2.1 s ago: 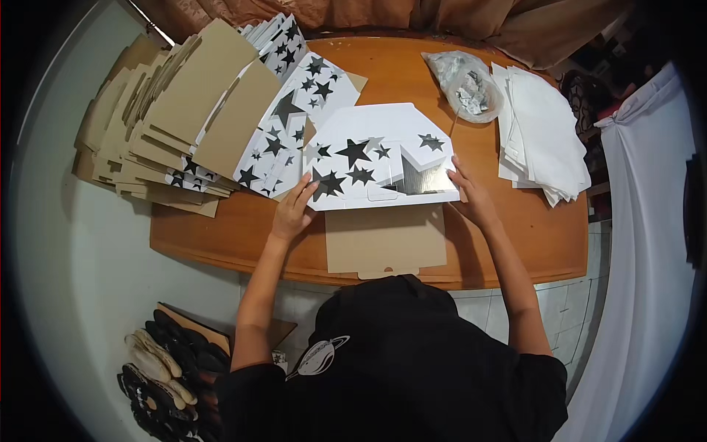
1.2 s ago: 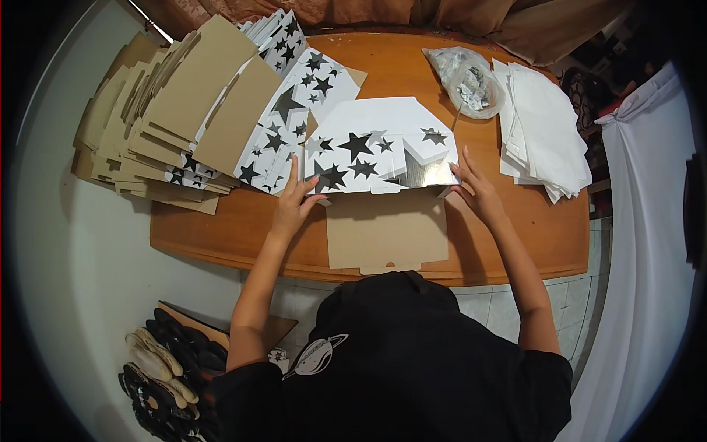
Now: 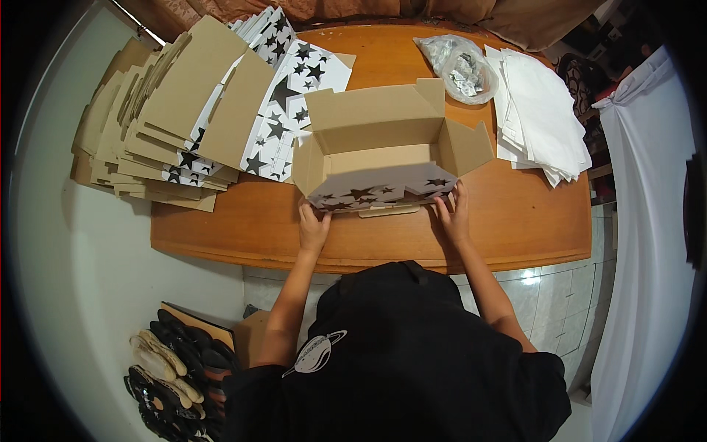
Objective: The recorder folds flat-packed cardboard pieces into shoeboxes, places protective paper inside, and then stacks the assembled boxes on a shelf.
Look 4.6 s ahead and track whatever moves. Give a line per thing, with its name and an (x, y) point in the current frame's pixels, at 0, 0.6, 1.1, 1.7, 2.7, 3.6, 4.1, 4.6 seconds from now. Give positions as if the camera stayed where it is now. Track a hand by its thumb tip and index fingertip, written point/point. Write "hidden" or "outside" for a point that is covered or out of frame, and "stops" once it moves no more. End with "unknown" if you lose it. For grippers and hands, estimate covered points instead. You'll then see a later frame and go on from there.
white shoebox with black stars: (384, 152) (386, 159) (385, 164) (384, 164) (377, 173) (383, 181) (384, 180) (399, 177)
left hand: (329, 212)/(309, 197) (348, 227)/(315, 206) (336, 213)/(319, 193) (345, 221)/(299, 209) (348, 223)/(300, 194) (368, 217)/(353, 181) (370, 211)/(354, 187) (412, 195)/(412, 163)
right hand: (436, 200)/(454, 181) (438, 209)/(459, 192) (451, 203)/(458, 187) (433, 213)/(472, 188) (402, 123)/(400, 109) (406, 172)/(401, 159) (404, 172)/(406, 166) (473, 192)/(502, 170)

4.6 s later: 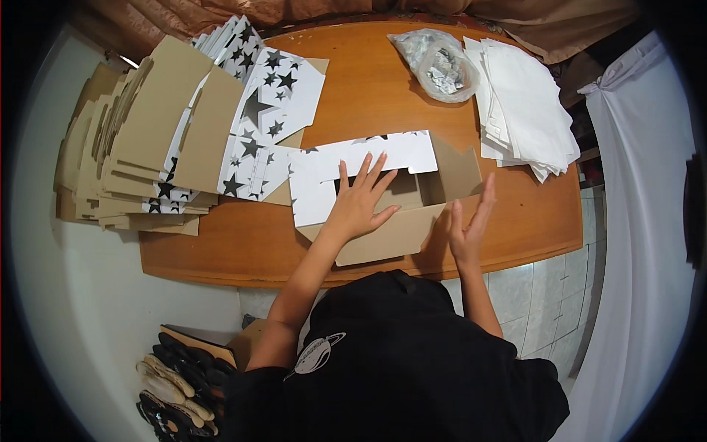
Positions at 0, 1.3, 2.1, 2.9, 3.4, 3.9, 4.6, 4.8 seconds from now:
white shoebox with black stars: (381, 190) (370, 197) (365, 180) (367, 181) (367, 180) (368, 180) (380, 175) (445, 142)
left hand: (396, 208)/(394, 175) (317, 247)/(312, 220) (317, 211)/(309, 199) (357, 227)/(339, 197) (367, 213)/(348, 184) (376, 178)/(341, 142) (423, 194)/(437, 146) (438, 143)/(436, 67)
right hand: (458, 203)/(488, 179) (431, 248)/(426, 214) (431, 205)/(424, 189) (395, 217)/(397, 192) (395, 215)/(398, 191) (403, 221)/(420, 189) (423, 239)/(455, 213) (414, 220)/(474, 182)

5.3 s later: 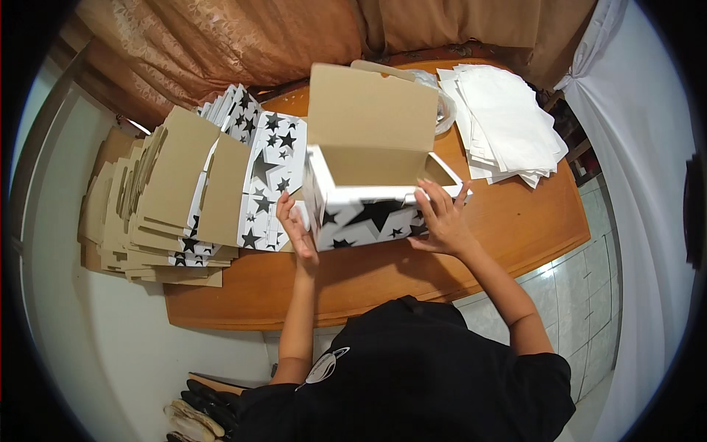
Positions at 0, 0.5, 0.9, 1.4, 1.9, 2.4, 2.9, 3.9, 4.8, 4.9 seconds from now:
white shoebox with black stars: (378, 188) (386, 215) (383, 204) stops
white protective paper sheet: (509, 118) (509, 118) (509, 118) (509, 118) (508, 127) (498, 185) (410, 174) (384, 198) stops
left hand: (309, 255)/(288, 197) (331, 207)/(324, 194) (403, 209)/(392, 185) (497, 189)/(497, 171) (497, 163)/(484, 150) (489, 184)/(482, 153) (387, 205)/(366, 174) (384, 237)/(382, 225) (368, 220)/(365, 187) (371, 219)/(365, 185)
right hand: (410, 239)/(418, 189) (412, 260)/(396, 250) (436, 234)/(431, 214) (511, 180)/(511, 170) (509, 186)/(510, 181) (537, 200)/(541, 183) (465, 180)/(460, 162) (409, 222)/(405, 214) (403, 197)/(390, 176) (404, 197)/(391, 175)

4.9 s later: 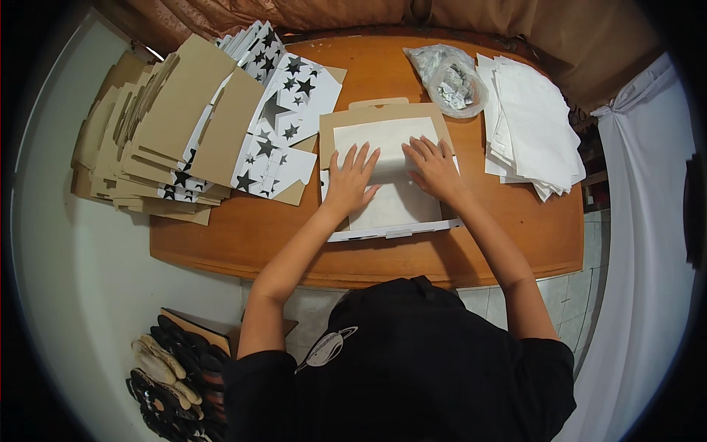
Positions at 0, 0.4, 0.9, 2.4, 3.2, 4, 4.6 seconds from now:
white protective paper sheet: (390, 170) (392, 182) (392, 182) (391, 172) (393, 171) (390, 198) (387, 196)
left hand: (375, 186)/(378, 151) (438, 133)/(437, 114) (438, 121)/(435, 108) (349, 155)/(324, 138) (346, 170)/(325, 131) (354, 222)/(349, 196) (326, 163)/(307, 154)
right hand: (415, 173)/(407, 148) (459, 122)/(458, 111) (453, 111)/(449, 100) (436, 149)/(441, 125) (442, 156)/(449, 120) (445, 207)/(436, 199) (441, 140)/(445, 127)

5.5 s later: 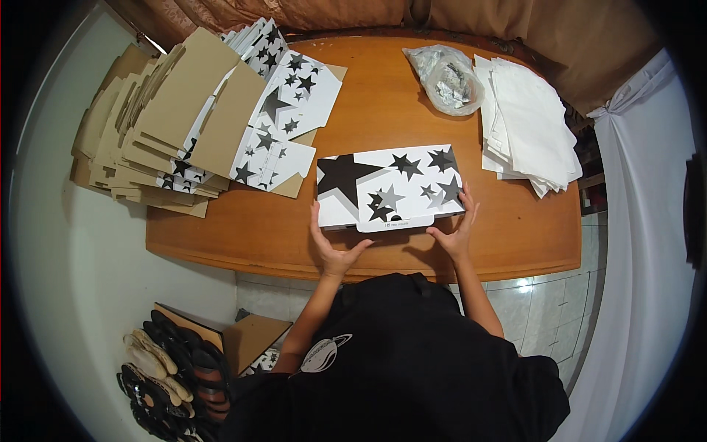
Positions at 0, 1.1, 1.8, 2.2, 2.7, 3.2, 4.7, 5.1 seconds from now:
white shoebox with black stars: (390, 189) (389, 185) (390, 186) (390, 186) (384, 184) (391, 181) (288, 276) (243, 278)
left hand: (370, 240)/(309, 210) (379, 227)/(377, 221) (386, 228)/(382, 219) (384, 225)/(382, 219) (360, 179)/(358, 154) (392, 212)/(387, 155) (317, 314)/(357, 212) (265, 328)/(245, 213)
right hand: (424, 229)/(461, 194) (415, 224)/(412, 214) (403, 225)/(402, 213) (402, 222)/(401, 213) (390, 226)/(392, 211) (449, 164)/(463, 144) (386, 272)/(400, 219) (305, 209)/(281, 241)

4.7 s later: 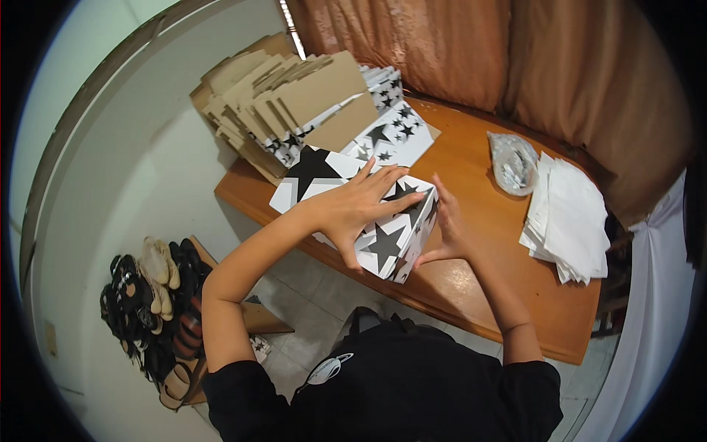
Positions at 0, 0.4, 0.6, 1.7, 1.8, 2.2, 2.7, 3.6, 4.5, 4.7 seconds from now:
white shoebox with black stars: (359, 212) (333, 202) (289, 139) outside outside outside outside outside outside outside
left hand: (354, 267)/(419, 192) (311, 253)/(355, 161) (276, 185)/(288, 120) outside outside outside outside outside outside outside
right hand: (416, 271)/(444, 207) (383, 193)/(361, 197) (354, 152)/(340, 131) outside (215, 2)/outside (223, 2)/outside outside outside (290, 1)/outside (290, 3)/outside

